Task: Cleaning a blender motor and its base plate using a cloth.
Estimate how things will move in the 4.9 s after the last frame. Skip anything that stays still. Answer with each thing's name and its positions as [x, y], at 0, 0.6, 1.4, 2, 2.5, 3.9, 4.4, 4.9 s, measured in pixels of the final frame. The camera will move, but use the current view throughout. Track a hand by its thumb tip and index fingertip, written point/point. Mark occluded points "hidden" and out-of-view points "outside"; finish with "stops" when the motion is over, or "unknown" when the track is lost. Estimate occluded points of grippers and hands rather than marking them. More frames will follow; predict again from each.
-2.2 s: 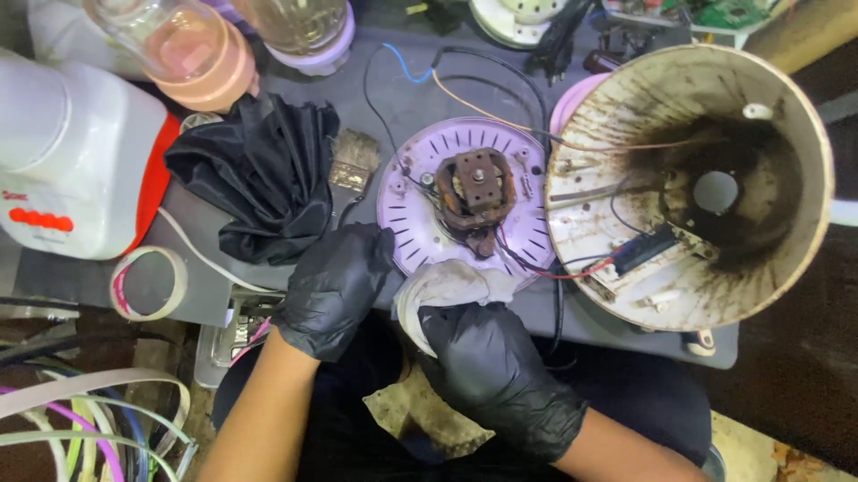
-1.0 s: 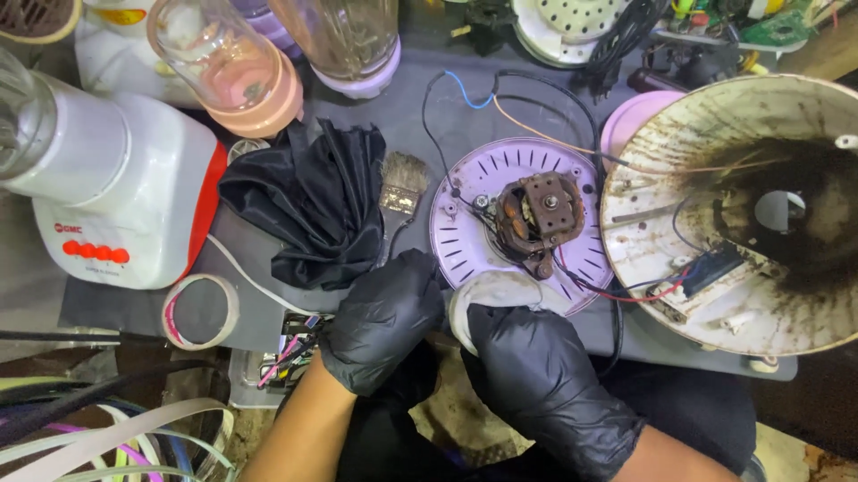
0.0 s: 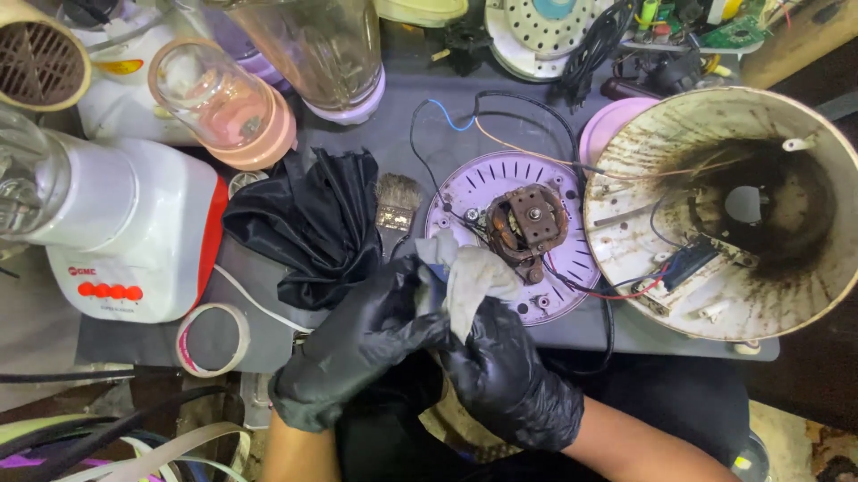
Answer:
grey cleaning cloth with blue and yellow patches: [464, 276] [401, 258] [382, 254] [401, 258] [404, 255] [458, 216] [455, 224] [451, 225]
blender motor on purple base plate with wires: [519, 230] [519, 230] [519, 230] [486, 235] [487, 231] [500, 217] stops
left hand: [367, 313]/[421, 264] [384, 240]/[362, 210] [373, 234]/[362, 210] [368, 245]/[363, 220] [372, 245]/[370, 210] [447, 179]/[448, 166] [462, 187]/[443, 177] [451, 193]/[450, 171]
right hand: [459, 340]/[444, 285] [403, 314]/[386, 254] [444, 201]/[443, 182] [503, 183]/[510, 173] [495, 238]/[527, 184] [503, 229]/[507, 186] [506, 231]/[508, 187] [498, 236]/[506, 187]

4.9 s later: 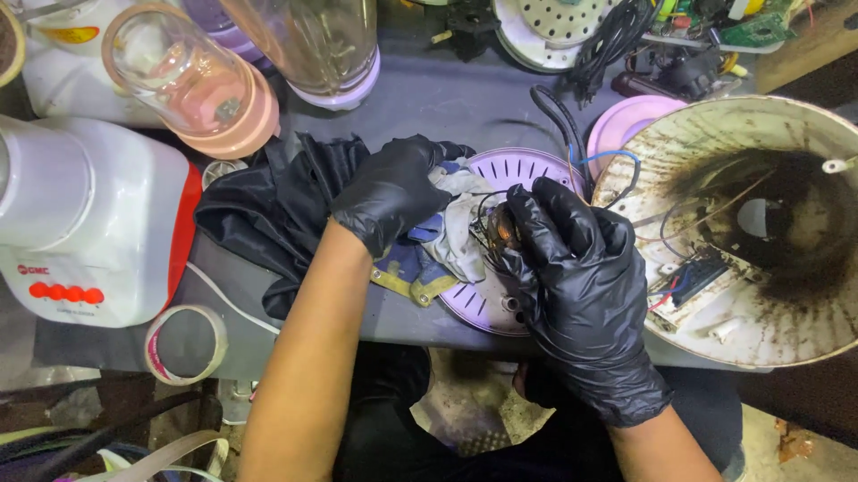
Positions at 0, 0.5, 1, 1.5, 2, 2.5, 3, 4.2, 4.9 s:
grey cleaning cloth with blue and yellow patches: [449, 228] [446, 226] [381, 185] [353, 138] [410, 164] [401, 169] [401, 167] [393, 161] [394, 163]
left hand: [450, 194]/[449, 169] [452, 185]/[443, 177] [355, 149]/[369, 115] [340, 131]/[271, 92] [450, 202]/[447, 164] [460, 219]/[444, 197] [459, 221]/[460, 180] [446, 198]/[433, 188] [443, 183]/[436, 186]

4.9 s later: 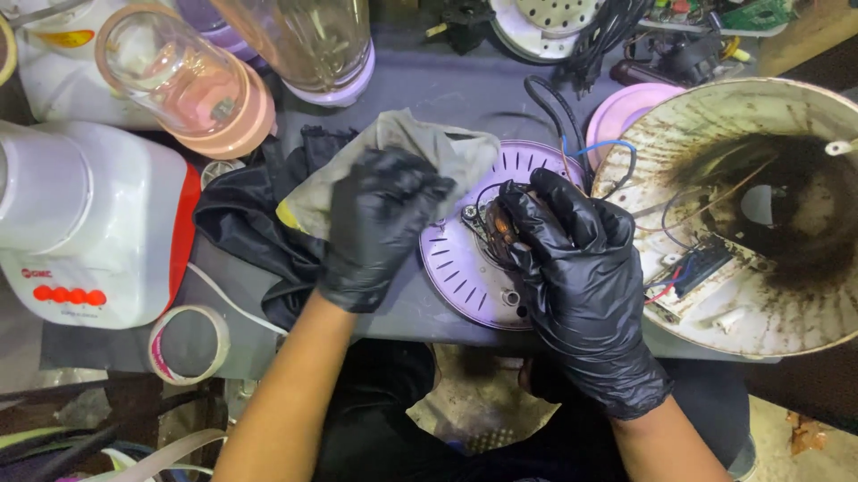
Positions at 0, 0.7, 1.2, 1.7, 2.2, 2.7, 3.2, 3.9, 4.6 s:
left hand: [439, 177]/[432, 180] [459, 176]/[432, 167] [436, 163]/[421, 179] [451, 197]/[461, 165] [469, 204]/[487, 164] [451, 191]/[467, 163] [459, 199]/[479, 157] [436, 179]/[435, 121] [452, 171]/[480, 148]

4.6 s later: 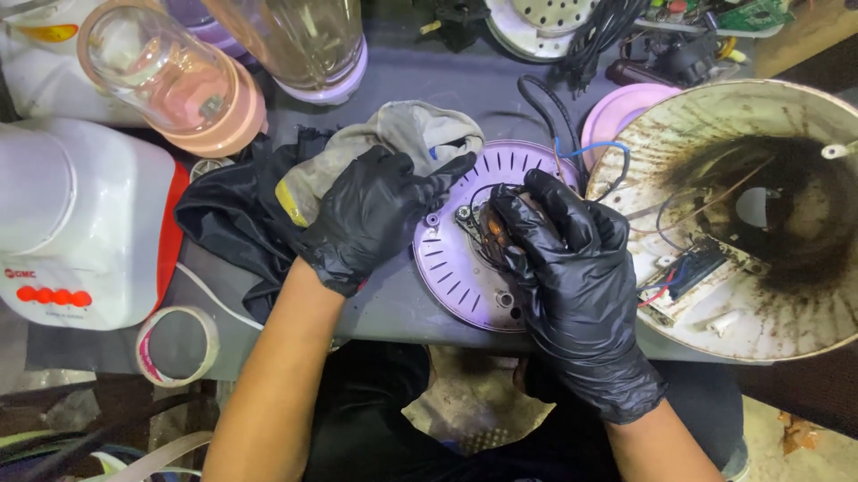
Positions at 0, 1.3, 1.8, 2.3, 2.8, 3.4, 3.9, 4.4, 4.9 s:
grey cleaning cloth with blue and yellow patches: [382, 150] [403, 147] [381, 149] [384, 143] [383, 139] [401, 155] [382, 144] [382, 146] [374, 142]
left hand: [447, 173]/[476, 150] [419, 164]/[400, 165] [447, 180]/[476, 148] [465, 214]/[479, 161] [461, 219]/[483, 174] [411, 163]/[411, 93] [423, 189]/[452, 102] [445, 178]/[449, 84] [449, 170]/[449, 74]
right hand: [505, 246]/[505, 196] [510, 244]/[506, 193] [504, 246]/[497, 202] [508, 245]/[508, 196] [513, 250]/[505, 196] [508, 245]/[505, 196] [503, 245]/[505, 193] [514, 248]/[505, 196] [526, 257]/[490, 208]

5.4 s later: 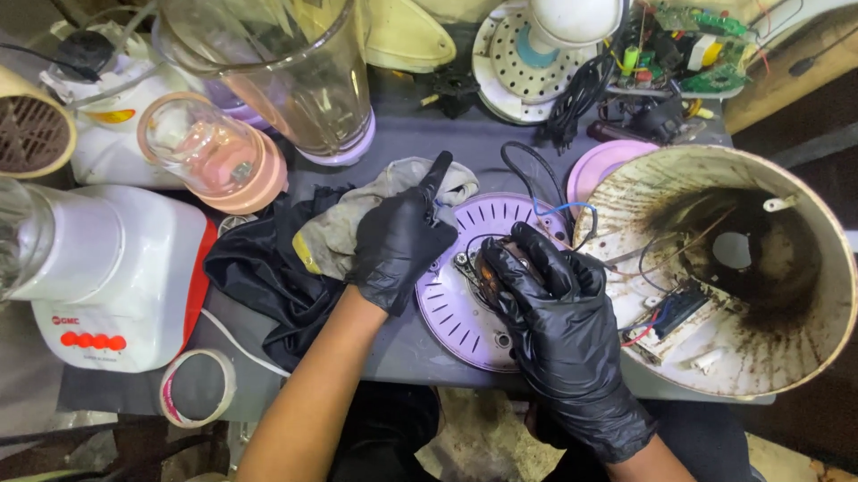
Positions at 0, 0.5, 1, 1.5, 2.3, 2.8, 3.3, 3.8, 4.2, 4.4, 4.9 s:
left hand: [444, 233]/[445, 153] [429, 235]/[450, 173] [427, 244]/[462, 172] [431, 239]/[453, 176] [396, 218]/[409, 169] [426, 248]/[444, 159] [431, 241]/[457, 157] [424, 241]/[460, 172] [431, 249]/[454, 158] [432, 235]/[437, 159] [410, 234]/[427, 172]
right hand: [512, 299]/[478, 261] [499, 297]/[489, 250] [500, 294]/[490, 250] [498, 298]/[483, 256] [498, 296]/[490, 250] [501, 295]/[481, 256] [500, 293]/[493, 248] [491, 295]/[486, 251] stops

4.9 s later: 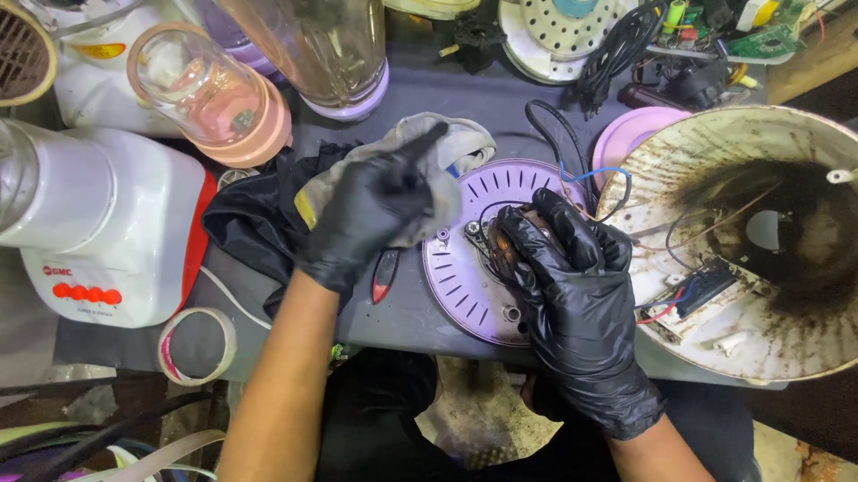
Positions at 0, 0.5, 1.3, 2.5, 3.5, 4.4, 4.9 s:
left hand: [422, 197]/[444, 128] [446, 232]/[491, 195] [465, 225]/[494, 198] [432, 212]/[462, 132] [433, 216]/[473, 117] [452, 202]/[443, 106] [458, 205]/[451, 110]

